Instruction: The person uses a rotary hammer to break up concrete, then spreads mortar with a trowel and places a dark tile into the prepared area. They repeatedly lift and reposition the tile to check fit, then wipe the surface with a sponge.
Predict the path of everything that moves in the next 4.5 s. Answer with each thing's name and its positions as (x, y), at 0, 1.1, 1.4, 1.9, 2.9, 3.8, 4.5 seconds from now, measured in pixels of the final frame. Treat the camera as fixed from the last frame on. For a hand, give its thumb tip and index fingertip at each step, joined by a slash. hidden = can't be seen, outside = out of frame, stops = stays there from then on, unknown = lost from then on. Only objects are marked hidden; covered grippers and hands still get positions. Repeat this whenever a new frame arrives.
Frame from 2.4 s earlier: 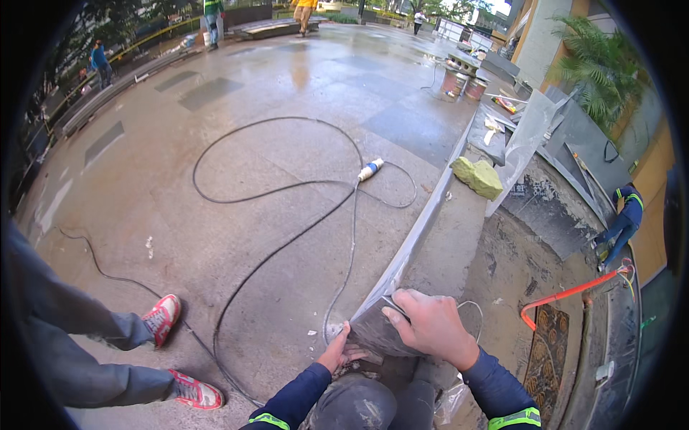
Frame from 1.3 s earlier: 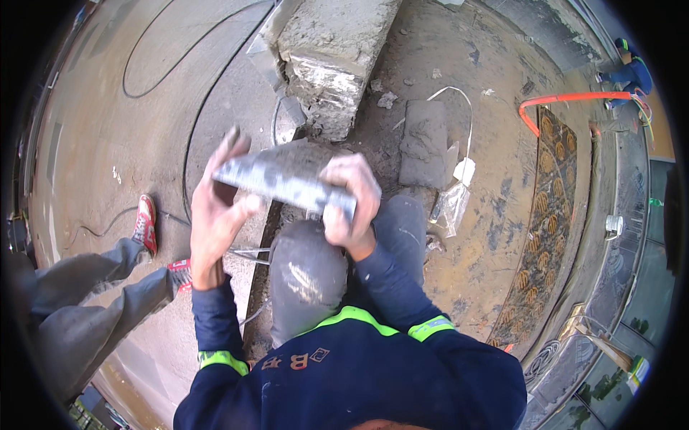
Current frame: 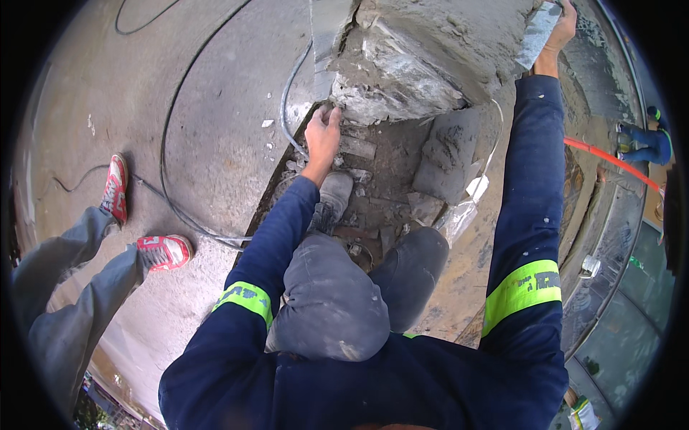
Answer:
dark stone tile: (536, 38) hidden hidden hidden (432, 90) stops
orange rotary hammer: hidden (218, 366) (223, 367) (213, 339) (173, 347) (370, 266) (320, 211)
left hand: (335, 113)/(326, 111) (261, 231)/(262, 224) (215, 346)/(221, 339) (237, 334)/(221, 333) (119, 303)/(124, 262) (351, 187)/(383, 203) (316, 140)/(360, 160)
right hand: (569, 7)/(543, 3) (406, 153)/(411, 151) (285, 102)/(301, 107) (369, 150)/(378, 144) (243, 359)/(216, 316) (368, 347)/(373, 332) (322, 293)/(335, 269)

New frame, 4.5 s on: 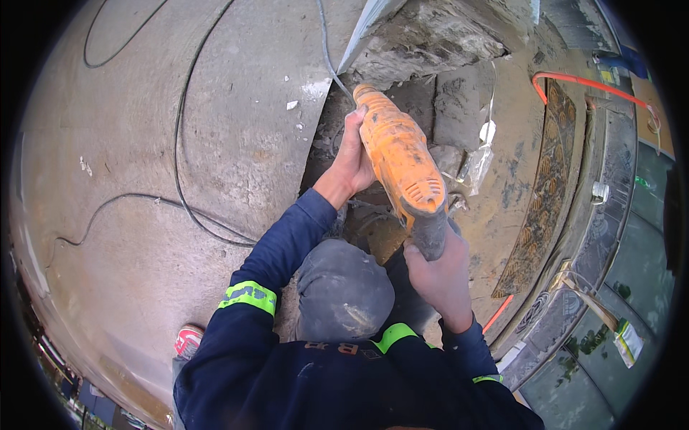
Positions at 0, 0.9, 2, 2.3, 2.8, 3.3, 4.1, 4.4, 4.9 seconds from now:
orange rotary hammer: (401, 161) (447, 169) (421, 198) (420, 197) (421, 195) (412, 191) (460, 184) (466, 154) (444, 144)
left hand: (355, 107)/(399, 119) (395, 117)/(392, 136) (350, 101)/(338, 106) (345, 71)/(338, 76) (341, 72)/(340, 72) (340, 72)/(343, 72) (410, 132)/(431, 133) (403, 90)/(438, 90) (382, 89)/(422, 87)
right hand: (409, 245)/(414, 220) (440, 210)/(436, 207) (406, 241)/(401, 231) (406, 240)/(403, 228) (408, 239)/(405, 227) (403, 242)/(402, 233) (481, 255)/(481, 237) (507, 244)/(509, 217) (490, 235)/(494, 204)

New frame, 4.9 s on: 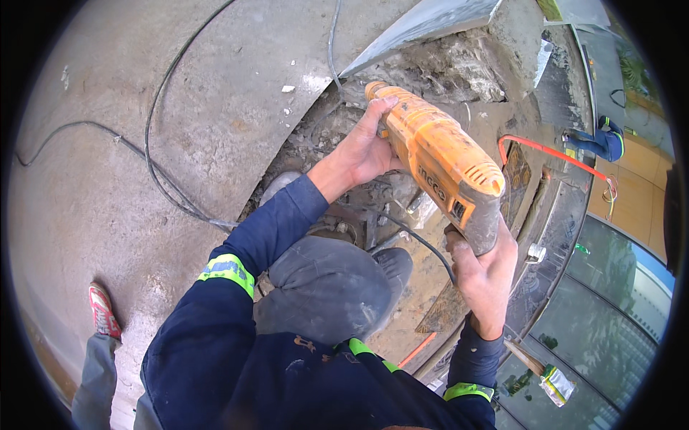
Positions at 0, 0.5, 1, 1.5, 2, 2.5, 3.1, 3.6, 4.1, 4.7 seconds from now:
orange rotary hammer: (439, 153) (410, 161) (436, 127) (403, 130) (414, 223) (381, 226) (382, 220) (416, 214) (395, 176) (369, 213)
left hand: (391, 96)/(419, 109) (371, 100)/(404, 113) (379, 78)/(419, 92) (361, 101)/(390, 112) (413, 182)/(410, 183) (399, 197)/(390, 190) (398, 191)/(387, 184) (416, 164)/(414, 171) (379, 121)/(386, 135) (381, 180)/(372, 179)
right hand: (461, 243)/(465, 218) (418, 248)/(437, 212) (473, 211)/(476, 177) (436, 170)/(438, 158) (398, 284)/(411, 270) (354, 280)/(362, 268) (356, 282)/(369, 266) (406, 274)/(415, 264) (402, 228)/(413, 208) (352, 262)/(357, 251)

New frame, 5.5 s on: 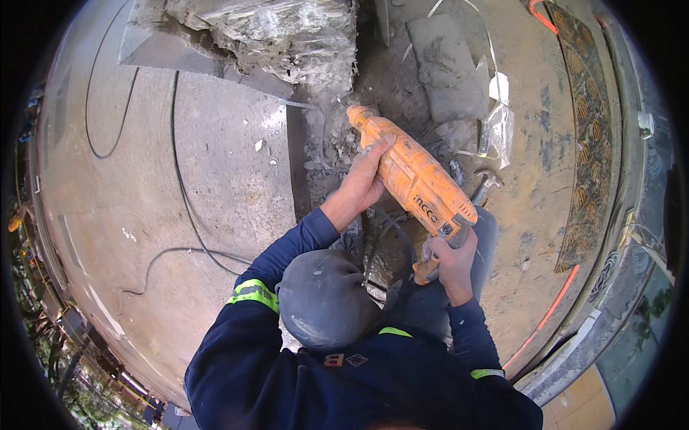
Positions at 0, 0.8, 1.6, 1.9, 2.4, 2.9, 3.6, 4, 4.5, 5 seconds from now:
orange rotary hammer: (418, 180) (408, 177) (410, 195) (423, 208) (403, 181) (406, 177) (409, 178) (405, 180) (446, 224) (441, 224)
left hand: (388, 138)/(396, 142) (382, 137)/(390, 139) (370, 153)/(387, 155) (387, 162)/(402, 162) (368, 128)/(388, 135) (372, 131)/(384, 136) (379, 132)/(389, 134) (372, 136)/(388, 140) (358, 133)/(344, 116) (312, 88)/(299, 91)
right hand: (431, 240)/(436, 219) (423, 233)/(428, 215) (428, 251)/(430, 229) (432, 269)/(440, 243) (412, 247)/(429, 213) (418, 230)/(429, 206) (425, 233)/(432, 209) (427, 239)/(433, 204) (452, 284)/(461, 250) (445, 282)/(454, 252)

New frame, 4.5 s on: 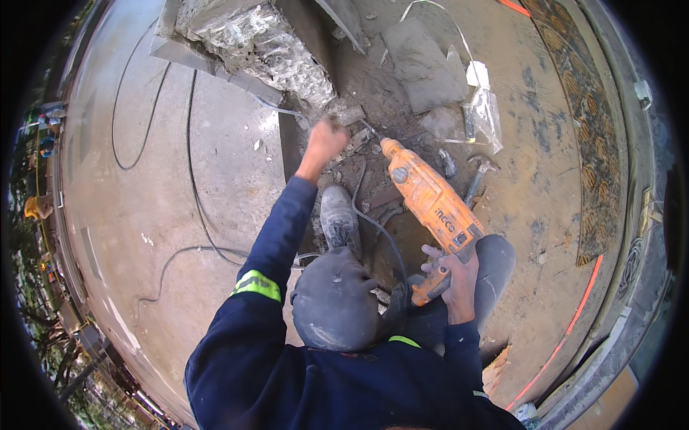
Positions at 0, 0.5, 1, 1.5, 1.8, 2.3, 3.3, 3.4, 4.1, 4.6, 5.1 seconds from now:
orange rotary hammer: (431, 199) (429, 204) (427, 202) (436, 200) (433, 200) (430, 198) (312, 210) (293, 212) (248, 305) (251, 314) (245, 308)
grey power cord: (282, 111) (282, 111) (282, 111) (282, 111) (282, 111) (282, 111) hidden hidden (299, 120) (214, 240) (193, 218)
left hand: (344, 131)/(332, 120) (308, 102)/(298, 106) (314, 105)/(309, 110) (320, 110)/(318, 111) (316, 102)/(313, 113) (366, 116)/(363, 120) (332, 235)/(237, 201) (312, 241)/(218, 216) (266, 306)/(245, 316) (258, 305)/(249, 317) (202, 306)/(184, 296)
right hand: (444, 260)/(453, 227) (439, 262)/(448, 233) (439, 260)/(446, 235) (450, 244)/(443, 233) (449, 248)/(443, 239) (442, 253)/(447, 234) (418, 299)/(376, 197) (395, 299)/(350, 195) (291, 137)/(300, 129) (214, 269)/(212, 266) (449, 100)/(454, 102)

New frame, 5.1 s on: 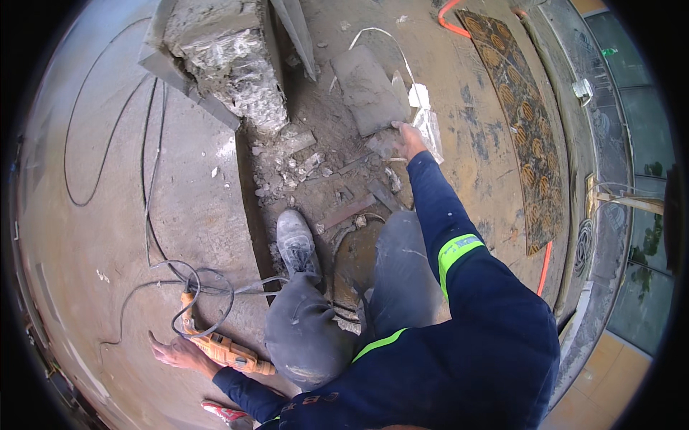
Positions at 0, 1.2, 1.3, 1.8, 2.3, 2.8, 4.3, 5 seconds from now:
dark stone tile: (295, 32) outside (335, 2) (342, 3) (274, 65) (249, 72) (241, 75) (221, 84)
left hand: (171, 343)/(151, 335) (270, 144)/(268, 119) (293, 117)/(276, 79) (337, 31)/(305, 11) outside/(190, 14) (201, 14)/(179, 46) (199, 63)/(183, 66) (212, 116)/(215, 126)
right hand: (393, 122)/(397, 123) outside outside outside outside outside/(318, 1) (258, 16)/(266, 22) (223, 32)/(231, 17)

